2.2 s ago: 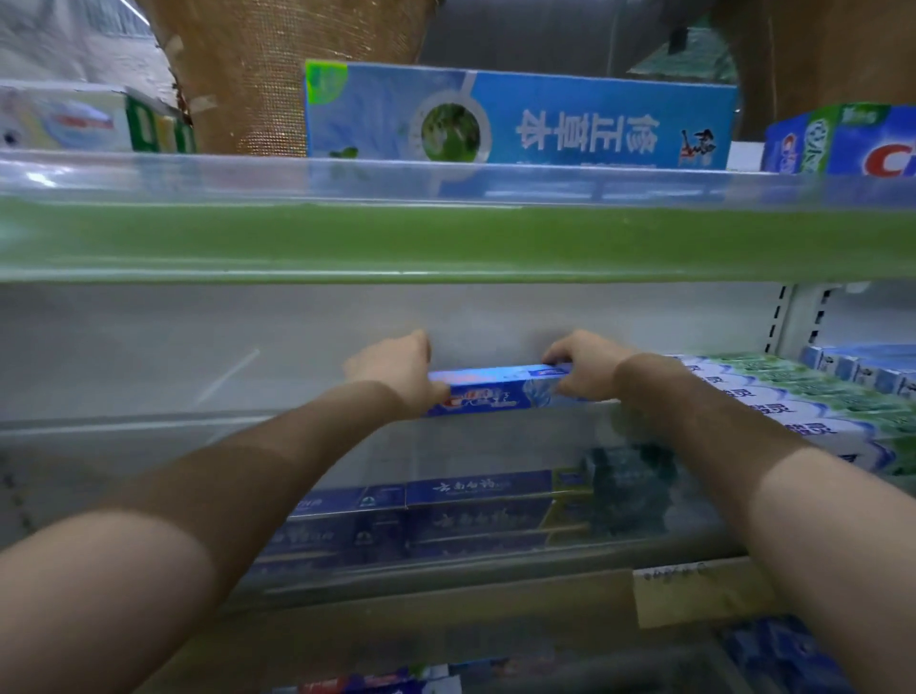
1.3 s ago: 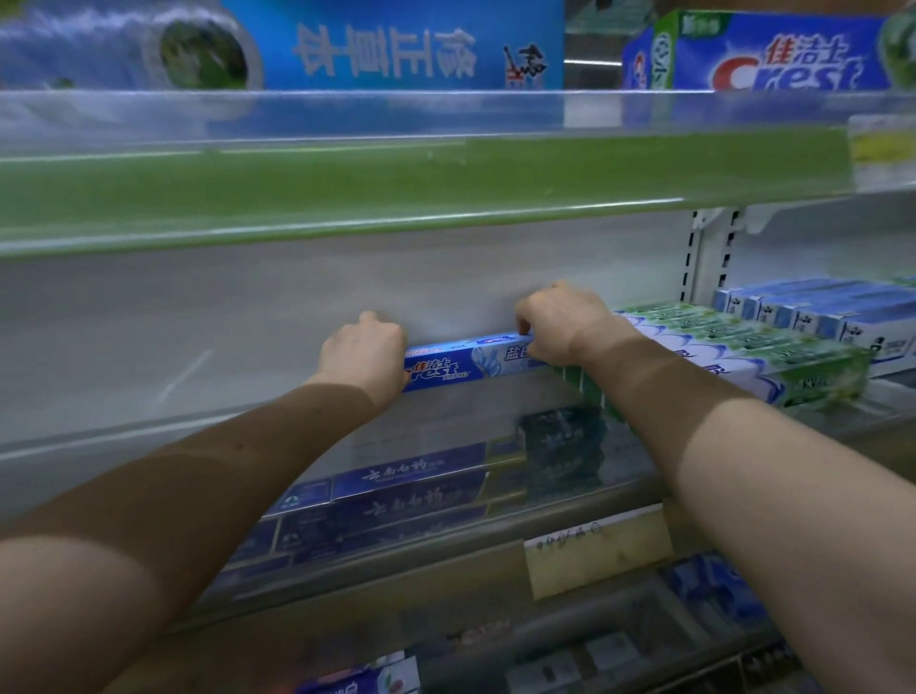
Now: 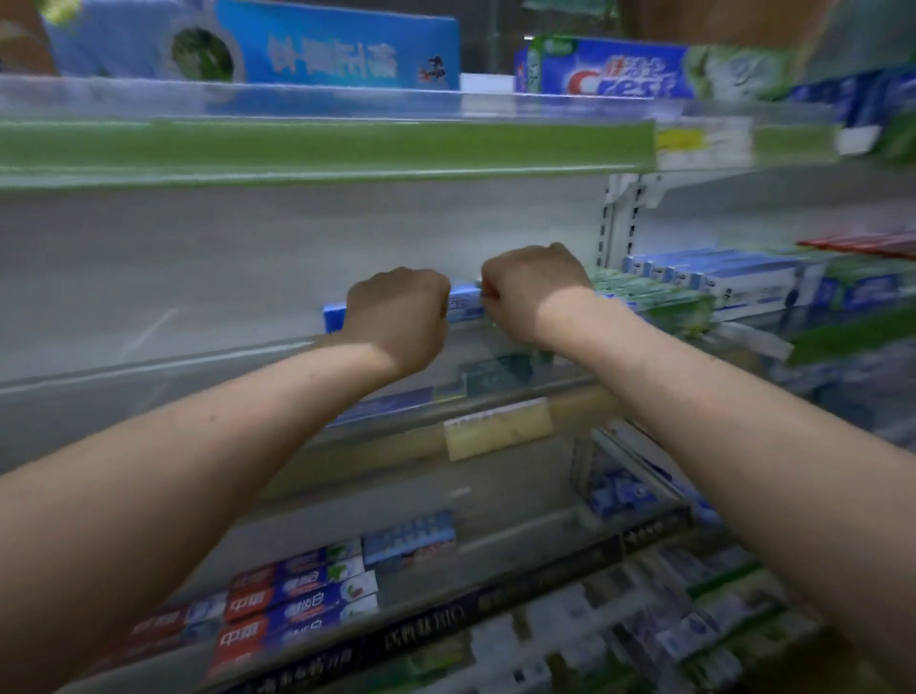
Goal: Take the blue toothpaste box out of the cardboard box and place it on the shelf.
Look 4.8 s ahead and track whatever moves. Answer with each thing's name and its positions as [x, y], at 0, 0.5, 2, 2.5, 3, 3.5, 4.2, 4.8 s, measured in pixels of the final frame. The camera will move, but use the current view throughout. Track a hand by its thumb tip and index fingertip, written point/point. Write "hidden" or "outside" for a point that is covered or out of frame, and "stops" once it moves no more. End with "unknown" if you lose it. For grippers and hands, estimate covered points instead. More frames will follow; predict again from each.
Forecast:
left hand: [435, 303]/[436, 304] [868, 436]/[865, 454] unknown
right hand: [493, 282]/[490, 282] outside unknown

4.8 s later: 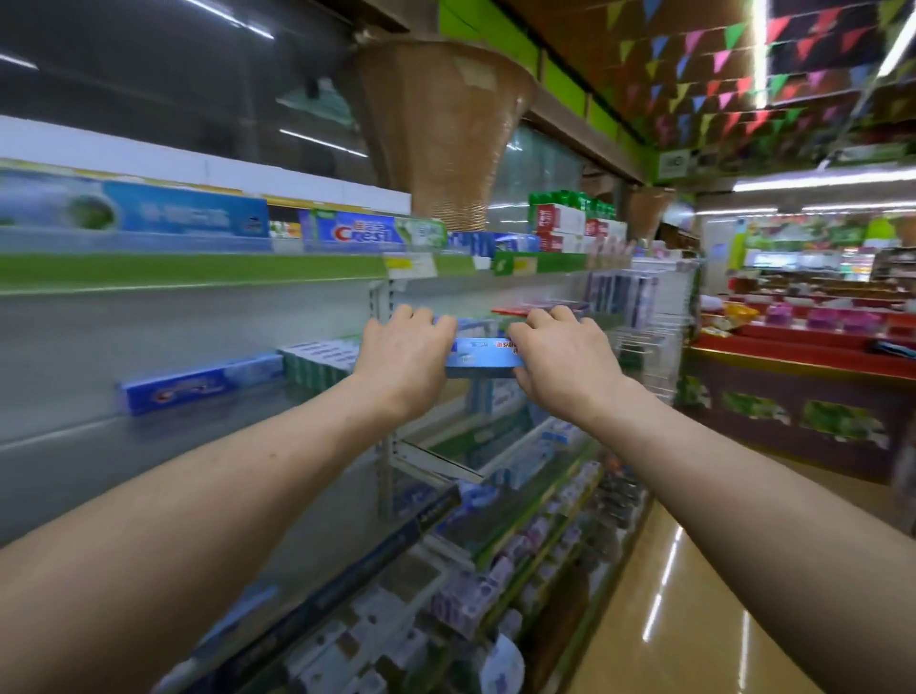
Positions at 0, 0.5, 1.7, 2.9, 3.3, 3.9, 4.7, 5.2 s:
blue Crest toothpaste box: [481, 356] [377, 317] [219, 340] [245, 355] [236, 375] [234, 372] [239, 371] [271, 370]
left hand: [434, 349]/[446, 331] [327, 317]/[333, 300] [141, 353]/[135, 334] [177, 380]/[164, 367] [167, 401]/[132, 377] [152, 403]/[118, 380] [170, 398]/[154, 369] [213, 363]/[207, 357]
right hand: [517, 352]/[514, 331] [402, 315]/[393, 300] [268, 358]/[252, 334] [259, 356]/[249, 351] [269, 359]/[247, 351] [273, 352]/[257, 356] [274, 356]/[257, 355] [274, 348]/[266, 352]

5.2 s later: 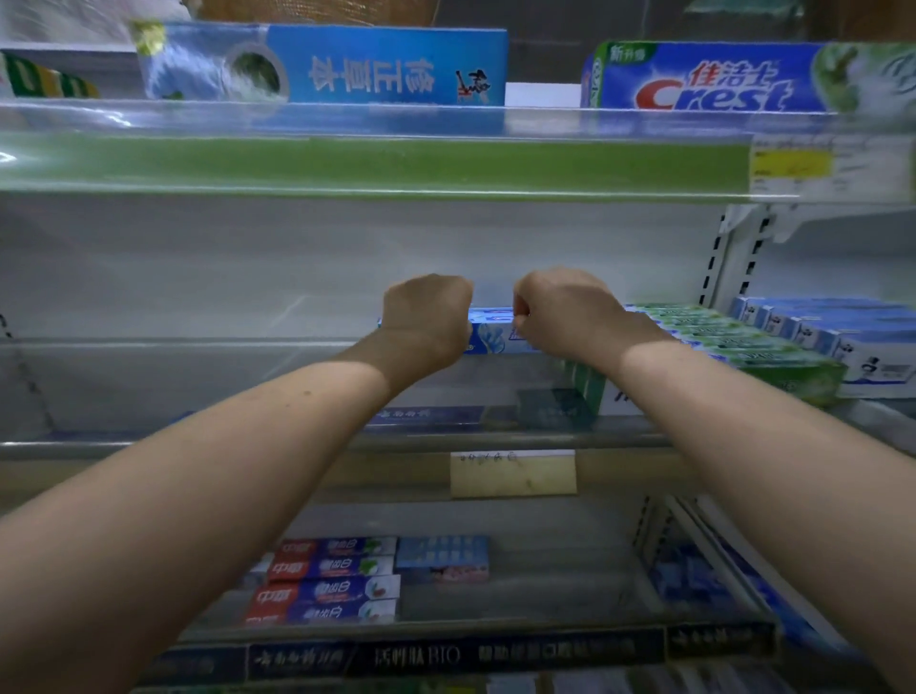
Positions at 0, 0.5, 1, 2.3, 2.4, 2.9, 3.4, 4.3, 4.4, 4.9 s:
left hand: [457, 310]/[455, 302] [706, 330]/[710, 335] outside unknown
right hand: [533, 306]/[524, 309] [759, 344]/[739, 336] unknown

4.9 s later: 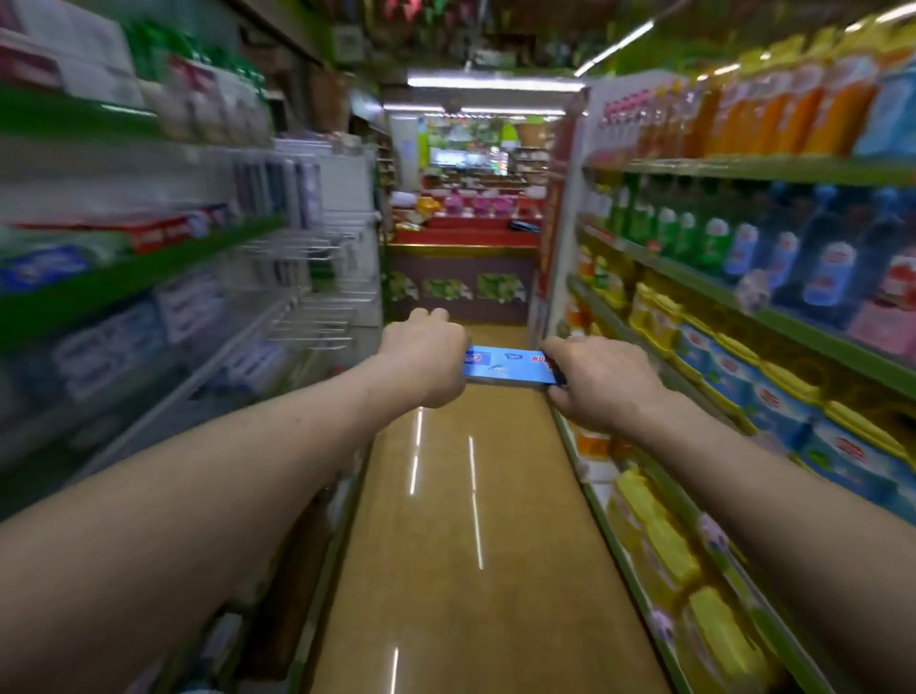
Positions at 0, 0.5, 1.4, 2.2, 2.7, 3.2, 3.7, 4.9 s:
blue Crest toothpaste box: [501, 365] [177, 288] outside hidden hidden hidden hidden hidden
left hand: [464, 369]/[466, 338] [89, 295]/[109, 263] unknown
right hand: [545, 370]/[546, 362] [229, 295]/[225, 264] outside unknown

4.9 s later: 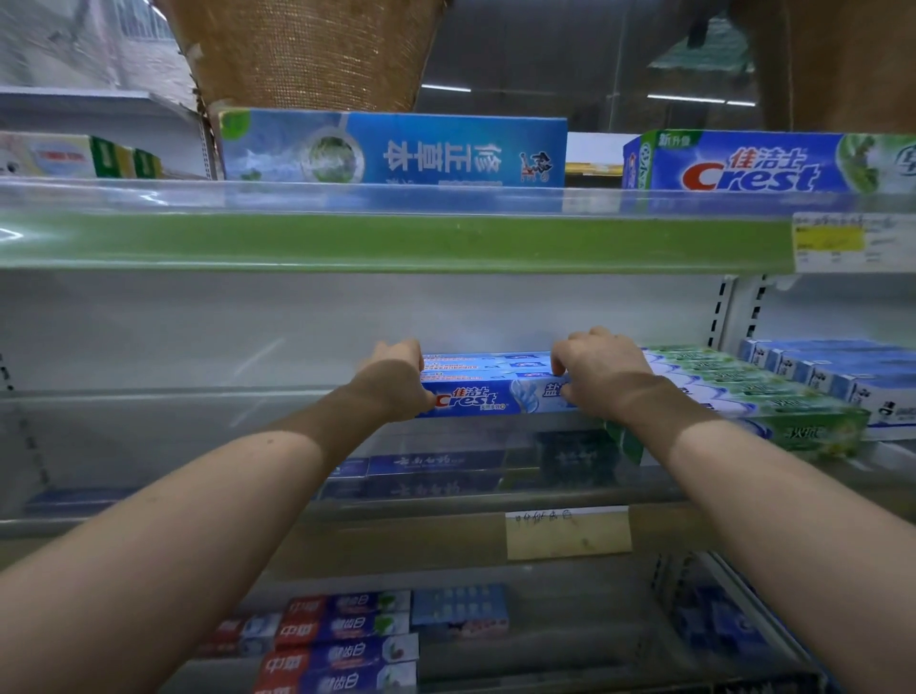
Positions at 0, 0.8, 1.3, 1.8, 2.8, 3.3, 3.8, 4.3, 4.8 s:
left hand: [442, 391]/[418, 364] [522, 372]/[521, 368] [835, 480]/[834, 488] unknown
right hand: [569, 375]/[557, 360] [565, 375]/[559, 379] outside unknown

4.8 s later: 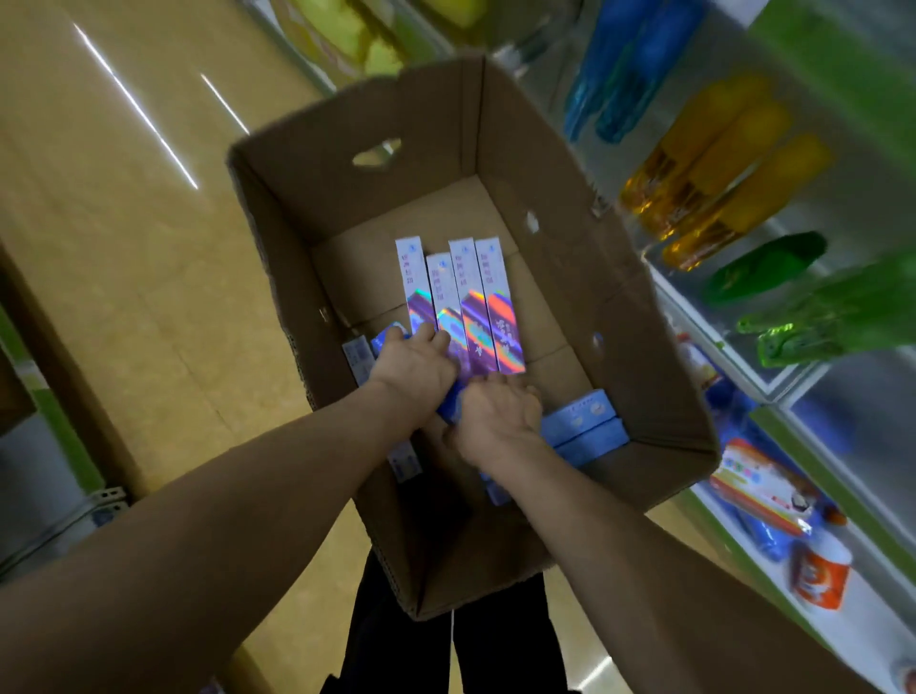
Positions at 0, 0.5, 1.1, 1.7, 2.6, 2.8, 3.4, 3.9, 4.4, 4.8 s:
blue Crest toothpaste box: [444, 392] [326, 124] hidden hidden hidden hidden hidden hidden hidden hidden
left hand: [432, 374]/[446, 351] [291, 134]/[299, 73] unknown
right hand: [445, 413]/[471, 381] [371, 178]/[389, 93] unknown

